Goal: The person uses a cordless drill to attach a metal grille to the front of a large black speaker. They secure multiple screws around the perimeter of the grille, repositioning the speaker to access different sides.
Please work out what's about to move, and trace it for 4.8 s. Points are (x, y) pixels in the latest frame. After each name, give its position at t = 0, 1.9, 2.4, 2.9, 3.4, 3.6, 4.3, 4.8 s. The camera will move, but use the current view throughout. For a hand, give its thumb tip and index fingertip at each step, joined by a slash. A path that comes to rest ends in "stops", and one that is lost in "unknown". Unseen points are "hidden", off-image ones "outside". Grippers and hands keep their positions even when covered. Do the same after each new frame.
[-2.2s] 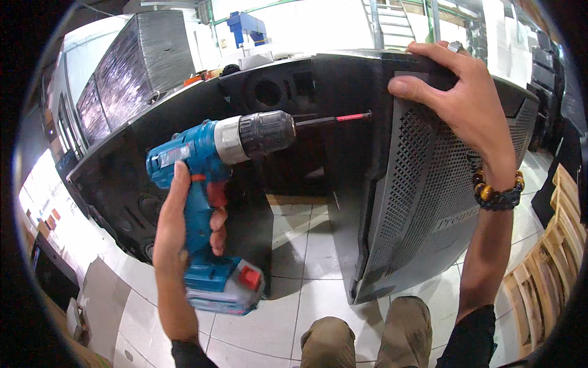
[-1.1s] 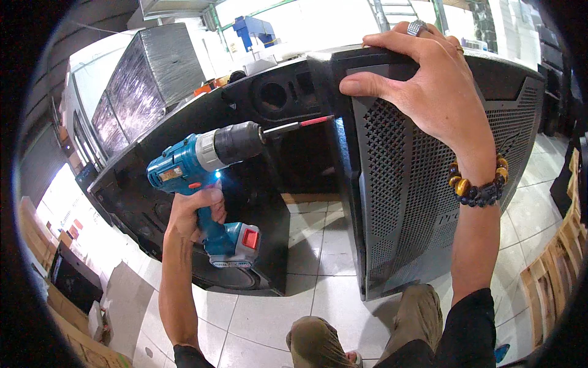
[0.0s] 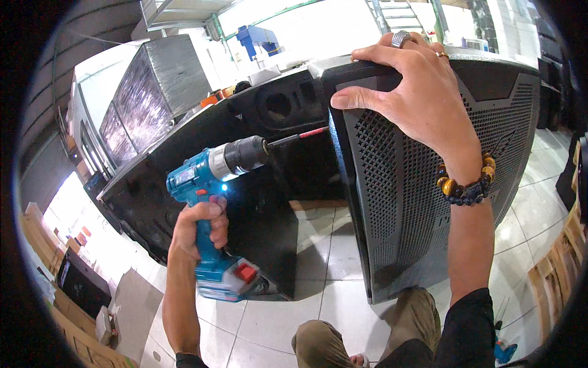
blue cordless drill with red bit: (202, 184) (185, 199) (186, 192) (181, 194) (188, 187) (190, 192) (204, 184) (238, 308)
left hand: (215, 207)/(218, 208) (192, 219)/(201, 217) (186, 213)/(195, 213) (178, 212)/(189, 212) (190, 211)/(199, 212) (198, 209)/(211, 213) (205, 192)/(229, 199) (259, 311)/(257, 286)
right hand: (340, 111)/(363, 58) (407, 166)/(429, 115) (424, 154)/(433, 105) (420, 148)/(426, 103) (416, 154)/(427, 105) (408, 162)/(432, 105) (430, 185)/(451, 150) (275, 361)/(273, 309)

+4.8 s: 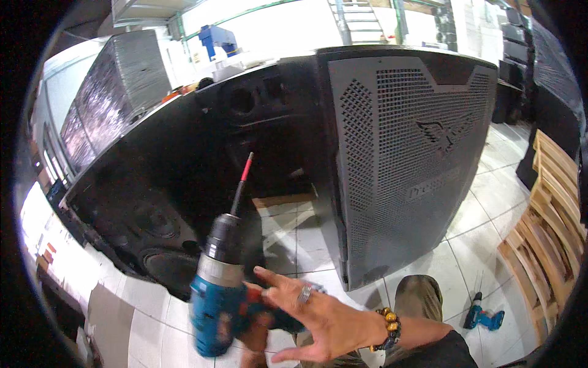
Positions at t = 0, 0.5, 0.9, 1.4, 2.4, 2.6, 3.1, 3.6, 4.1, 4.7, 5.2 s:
blue cordless drill with red bit: (221, 304) (498, 249) (536, 158) (543, 167) (500, 118) (501, 117) (500, 102) (506, 94) (501, 93) stops
left hand: (244, 303)/(236, 278) (399, 247)/(407, 211) (481, 82)/(478, 60) (485, 75)/(475, 70) (486, 95)/(486, 88) (485, 95)/(486, 89) (484, 92)/(485, 82) (485, 88)/(484, 82) (489, 83)/(486, 83) (483, 80)/(479, 84) (484, 80)/(480, 85)
right hand: (280, 351)/(272, 285) (477, 260)/(469, 219) (539, 164)/(526, 147) (544, 174)/(532, 164) (503, 125)/(491, 118) (504, 124)/(492, 117) (504, 101)/(498, 119) (508, 96)/(504, 108) (500, 104)/(499, 101) (499, 107)/(500, 106) (503, 108)/(507, 114)

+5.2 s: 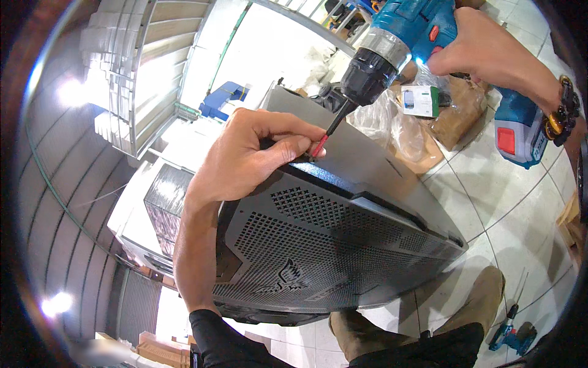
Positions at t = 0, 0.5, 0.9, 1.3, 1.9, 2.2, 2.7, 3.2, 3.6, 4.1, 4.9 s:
blue cordless drill with red bit: (418, 32) (420, 31) (420, 32) (422, 35) (417, 30) (422, 27) (542, 118) (355, 339) (313, 340) (236, 318) (233, 303)
left hand: (303, 141)/(319, 135) (304, 146)/(315, 138) (304, 145)/(313, 138) (298, 149)/(312, 138) (299, 143)/(313, 132) (291, 127)/(305, 100) (267, 152)/(262, 121) (328, 333)/(363, 305) (289, 343)/(311, 325) (231, 332)/(245, 314) (227, 318)/(243, 301)
right hand: (445, 72)/(470, 71) (438, 72)/(478, 83) (444, 74)/(483, 90) (438, 71)/(482, 88) (421, 62)/(476, 60) (431, 68)/(446, 52) (543, 120)/(524, 126) (370, 352)/(349, 348) (302, 355)/(312, 348) (233, 295)/(200, 289) (245, 311)/(231, 309)

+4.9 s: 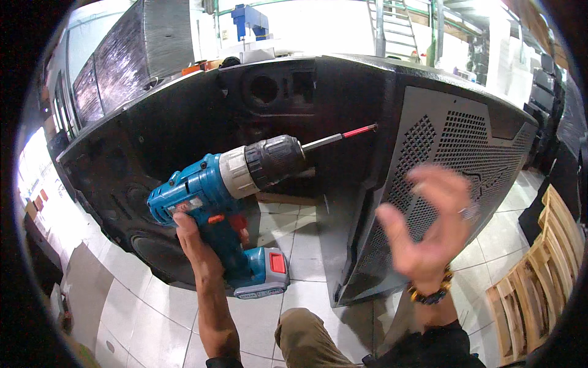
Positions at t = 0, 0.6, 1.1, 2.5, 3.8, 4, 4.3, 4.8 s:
blue cordless drill with red bit: (207, 191) (184, 151) (188, 152) (186, 149) (194, 159) (187, 156) (163, 164) (284, 310)
left hand: (170, 216)/(217, 201) (143, 161)/(191, 166) (192, 174)/(204, 169) (211, 173)/(196, 174) (209, 182)/(201, 190) (209, 178)/(196, 184) (167, 177)/(166, 186) (287, 308)/(280, 281)
right hand: (386, 211)/(416, 183) (231, 178)/(236, 126) (220, 160)/(232, 111) (206, 147)/(226, 114) (215, 141)/(235, 126) (209, 137)/(227, 128) (171, 144)/(198, 129) (321, 341)/(299, 302)

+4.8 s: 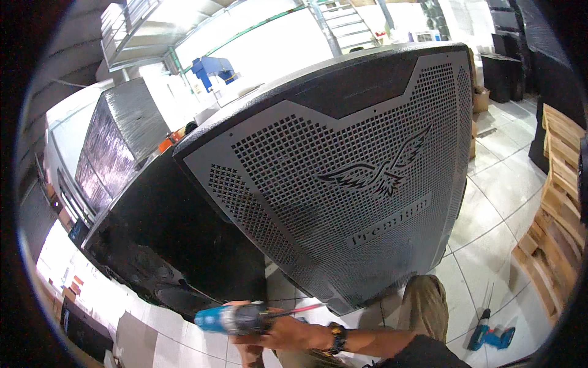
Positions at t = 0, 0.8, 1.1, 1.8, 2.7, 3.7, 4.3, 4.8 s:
blue cordless drill with red bit: (228, 321) (442, 265) (452, 255) (457, 259) (450, 264) (458, 279) (464, 278) (454, 276)
large black speaker with gray metal grille: (349, 184) (350, 176) (351, 175) (352, 172) (360, 172) (377, 167) (371, 176) (369, 181)
left hand: (239, 321)/(237, 301) (365, 119)/(331, 57) (361, 119)/(330, 60) (389, 99)/(353, 55) (417, 87)/(397, 43) (324, 195)/(272, 164) (281, 167)/(234, 134) (255, 166)/(227, 136)
right hand: (239, 342)/(229, 313) (444, 285)/(439, 246) (464, 262)/(447, 236) (468, 258)/(453, 241) (465, 256)/(449, 248) (476, 261)/(463, 248) (482, 258)/(463, 247) (476, 252)/(454, 247)

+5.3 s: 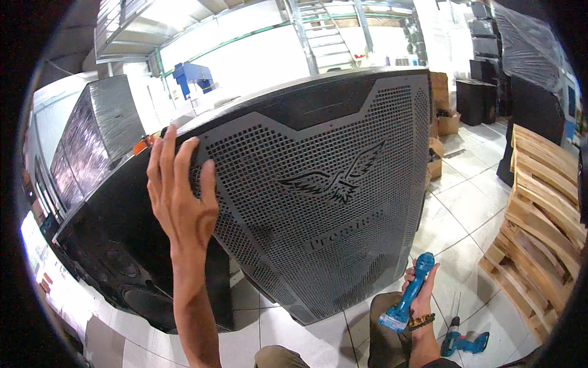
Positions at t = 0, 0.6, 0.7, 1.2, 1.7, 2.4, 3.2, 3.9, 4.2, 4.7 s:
blue cordless drill with red bit: (415, 283) (472, 308) (481, 312) (293, 335) (223, 349) (235, 332) (228, 331) (225, 329) (226, 329) (208, 306)
left hand: (203, 165)/(189, 141) (245, 300)/(245, 296) (266, 307)/(267, 304) (294, 363)/(291, 323) (216, 361)/(243, 348) (228, 336)/(247, 329) (224, 338)/(244, 330) (222, 334)/(242, 329) (225, 333)/(242, 329) (202, 310)/(221, 316)
right hand: (439, 263)/(417, 263) (478, 298)/(473, 280) (480, 313)/(483, 287) (288, 350)/(292, 315) (273, 346)/(278, 332) (271, 322)/(287, 314) stops

